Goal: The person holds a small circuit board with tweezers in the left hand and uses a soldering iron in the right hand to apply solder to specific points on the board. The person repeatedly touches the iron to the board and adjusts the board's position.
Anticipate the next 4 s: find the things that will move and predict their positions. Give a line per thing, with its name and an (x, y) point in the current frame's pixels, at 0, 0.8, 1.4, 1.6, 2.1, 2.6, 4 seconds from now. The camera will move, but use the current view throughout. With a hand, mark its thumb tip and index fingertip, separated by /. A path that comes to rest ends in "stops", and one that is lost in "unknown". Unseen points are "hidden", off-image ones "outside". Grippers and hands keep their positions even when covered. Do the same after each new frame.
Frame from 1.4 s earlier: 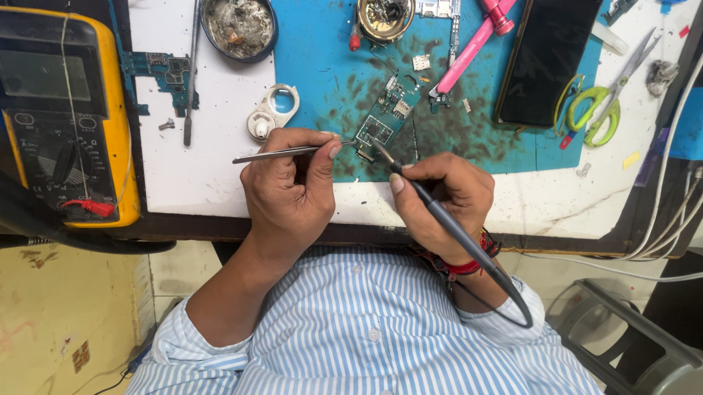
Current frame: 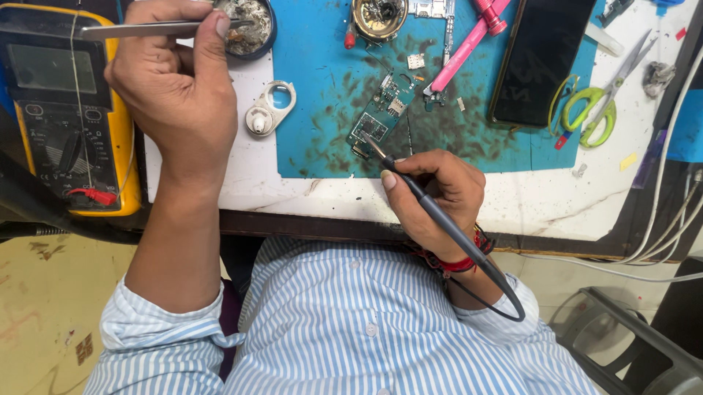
metal tweezers: (165, 29) (288, 139) stops
left hand: (219, 13)/(207, 16) (332, 135)/(324, 132) (335, 130)/(326, 127) stops

